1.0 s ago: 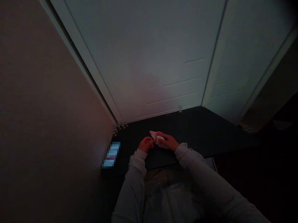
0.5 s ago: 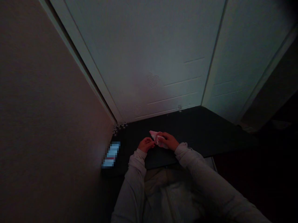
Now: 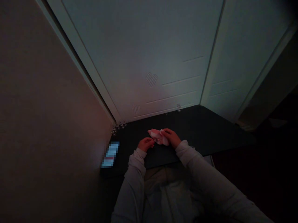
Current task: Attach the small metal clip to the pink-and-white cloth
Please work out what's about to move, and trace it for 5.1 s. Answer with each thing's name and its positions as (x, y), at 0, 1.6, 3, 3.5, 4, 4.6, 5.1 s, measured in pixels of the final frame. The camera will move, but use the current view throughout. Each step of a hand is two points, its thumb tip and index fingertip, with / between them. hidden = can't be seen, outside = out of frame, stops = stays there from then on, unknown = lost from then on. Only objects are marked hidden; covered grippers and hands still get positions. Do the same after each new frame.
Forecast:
pink-and-white cloth: (158, 137) (158, 138) (158, 136) (158, 136) (157, 137) (153, 139) (152, 137)
small metal clip: (155, 141) (154, 139) (154, 140) (154, 139) (153, 139) (156, 134) (156, 136)
right hand: (162, 132)/(160, 133) (157, 141)/(154, 136) (157, 141)/(155, 138) (156, 141)/(154, 138) stops

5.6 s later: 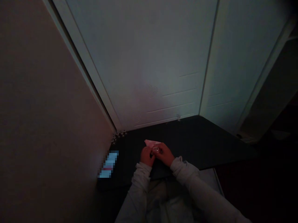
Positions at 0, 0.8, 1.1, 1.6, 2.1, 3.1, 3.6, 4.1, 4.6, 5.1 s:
pink-and-white cloth: (152, 146) (147, 147) stops
left hand: (153, 154)/(154, 150) (147, 153)/(148, 151) (145, 153)/(148, 149) (148, 155)/(150, 153) (148, 154)/(151, 148) (149, 154)/(150, 148) (149, 154)/(151, 148) (150, 154)/(148, 149) stops

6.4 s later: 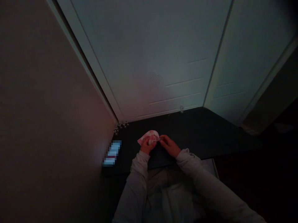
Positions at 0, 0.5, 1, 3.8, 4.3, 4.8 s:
right hand: (162, 141)/(160, 138) (160, 144)/(159, 141) (161, 143)/(158, 141) (156, 145)/(154, 145) (157, 143)/(156, 143) (157, 142)/(156, 141)

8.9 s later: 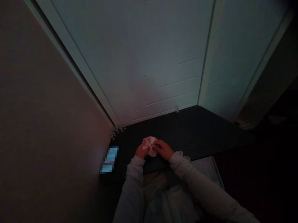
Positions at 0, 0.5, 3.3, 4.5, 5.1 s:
pink-and-white cloth: (150, 146) (150, 146) (150, 127) stops
right hand: (154, 147)/(153, 146) (153, 148)/(151, 148) (152, 127)/(151, 129) stops

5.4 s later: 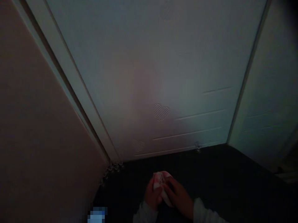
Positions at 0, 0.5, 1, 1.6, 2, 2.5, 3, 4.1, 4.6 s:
pink-and-white cloth: (162, 184) (165, 204) (169, 213) (170, 220) (161, 214) outside (139, 221) hidden (141, 221)
small metal clip: (163, 180) hidden hidden hidden (173, 203) (167, 209) (167, 213) (167, 215) (168, 218)
left hand: (162, 186)/(159, 177) (166, 207)/(161, 193) (171, 219)/(166, 202) (169, 222)/(166, 217) (149, 208)/(143, 195) (155, 219)/(157, 203) outside/(166, 213) unknown
right hand: (165, 186)/(162, 185) (172, 207)/(168, 199) (175, 214)/(171, 209) outside (177, 214)/(175, 213) (174, 216)/(171, 211) (173, 218)/(170, 212) (172, 222)/(169, 214) (173, 222)/(169, 215)

